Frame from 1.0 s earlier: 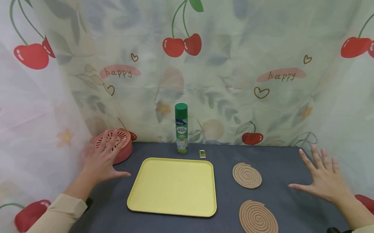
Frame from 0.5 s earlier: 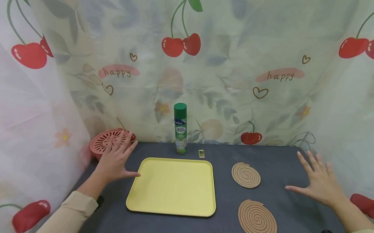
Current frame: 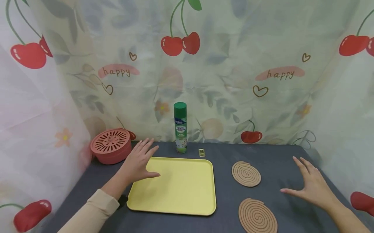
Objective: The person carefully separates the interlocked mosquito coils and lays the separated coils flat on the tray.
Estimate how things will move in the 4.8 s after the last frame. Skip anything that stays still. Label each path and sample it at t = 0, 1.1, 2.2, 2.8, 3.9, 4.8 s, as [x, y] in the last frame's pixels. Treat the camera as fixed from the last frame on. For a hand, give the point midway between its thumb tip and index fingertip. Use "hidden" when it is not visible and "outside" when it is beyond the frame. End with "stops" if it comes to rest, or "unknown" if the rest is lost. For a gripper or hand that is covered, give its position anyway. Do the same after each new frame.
left hand: [160, 159] [215, 173] [248, 202] [249, 206] [246, 204] [240, 203]
right hand: [284, 170] [275, 180] [266, 197] [262, 206] [259, 210] [258, 207]

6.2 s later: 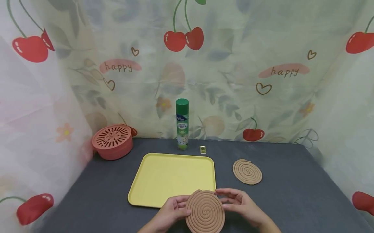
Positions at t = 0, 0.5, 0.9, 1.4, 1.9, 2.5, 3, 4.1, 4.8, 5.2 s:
brown spiral mosquito coil: [205, 212] [202, 222] [202, 222] [202, 221] [203, 222] [202, 223] [201, 224] [200, 226] [198, 225] [197, 223]
brown spiral mosquito coil: [205, 212] [202, 222] [203, 222] [203, 222] [204, 223] stops
left hand: [194, 200] [193, 211] [192, 211] [192, 207] [193, 207] [193, 208] [193, 209] [194, 210] [192, 208] [190, 204]
right hand: [219, 194] [211, 202] [211, 203] [211, 202] [212, 204] [211, 205] [211, 209] [210, 214] [208, 216] [210, 210]

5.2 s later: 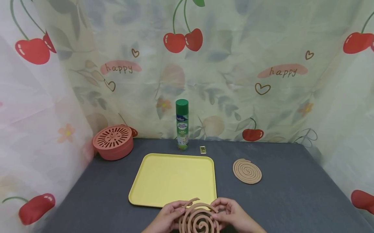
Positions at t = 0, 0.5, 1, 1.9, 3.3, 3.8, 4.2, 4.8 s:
brown spiral mosquito coil: [197, 222] [191, 214] [181, 196] [158, 167] stops
brown spiral mosquito coil: [202, 223] [202, 220] [203, 217] [204, 216] [204, 215] [203, 213] [198, 210] [188, 193]
left hand: [190, 204] [183, 195] [172, 180] [148, 159] [144, 157] [143, 155] [142, 153] [143, 152]
right hand: [210, 209] [213, 204] [214, 204] [215, 202] [215, 202] [215, 198] [209, 196] [199, 183]

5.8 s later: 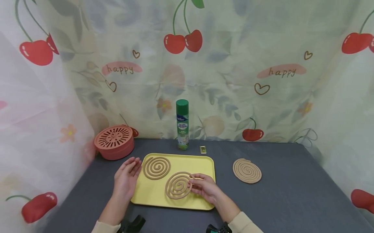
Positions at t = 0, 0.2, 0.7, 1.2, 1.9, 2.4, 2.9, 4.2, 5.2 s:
brown spiral mosquito coil: [179, 185] [178, 185] [172, 186] [167, 189] [164, 190] stops
left hand: [137, 157] [132, 161] [123, 173] [122, 175] [123, 175] [124, 176] [129, 174] [187, 160] [218, 151]
right hand: [189, 176] [188, 176] [183, 177] [178, 179] [177, 179] [177, 181] [178, 181] [221, 167] [241, 152]

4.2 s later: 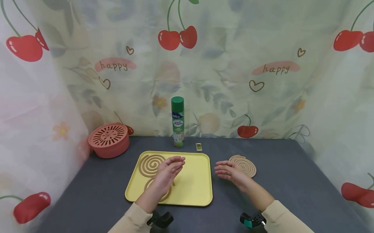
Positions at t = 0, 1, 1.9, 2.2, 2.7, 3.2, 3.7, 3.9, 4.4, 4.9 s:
interlocked pair of brown mosquito coils: [244, 166] [244, 166] [244, 166] [242, 167] [242, 166] [241, 168] [241, 171] [242, 173] [240, 172] [238, 173]
left hand: [182, 158] [213, 148] [227, 154] [227, 156] [230, 159] [229, 160] [229, 163] [230, 165] [229, 164] [226, 163]
right hand: [216, 163] [236, 149] [244, 151] [245, 153] [243, 153] [243, 154] [242, 156] [242, 157] [244, 160] [242, 163]

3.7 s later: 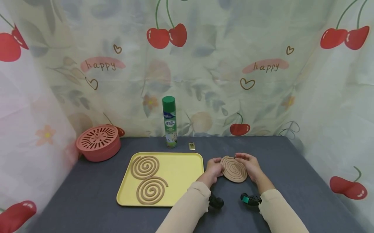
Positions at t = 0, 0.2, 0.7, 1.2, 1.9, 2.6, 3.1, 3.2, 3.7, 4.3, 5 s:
interlocked pair of brown mosquito coils: [234, 169] [235, 172] [233, 171] [231, 172] [222, 176] [212, 189] [202, 206] [200, 210] [195, 219] [194, 222] [194, 222]
left hand: [222, 162] [224, 163] [222, 163] [219, 162] [210, 165] [201, 176] [192, 189] [191, 193] [186, 204] [186, 208] [184, 206]
right hand: [234, 154] [235, 155] [237, 158] [235, 161] [227, 165] [216, 174] [207, 190] [206, 193] [202, 204] [199, 205] [200, 201]

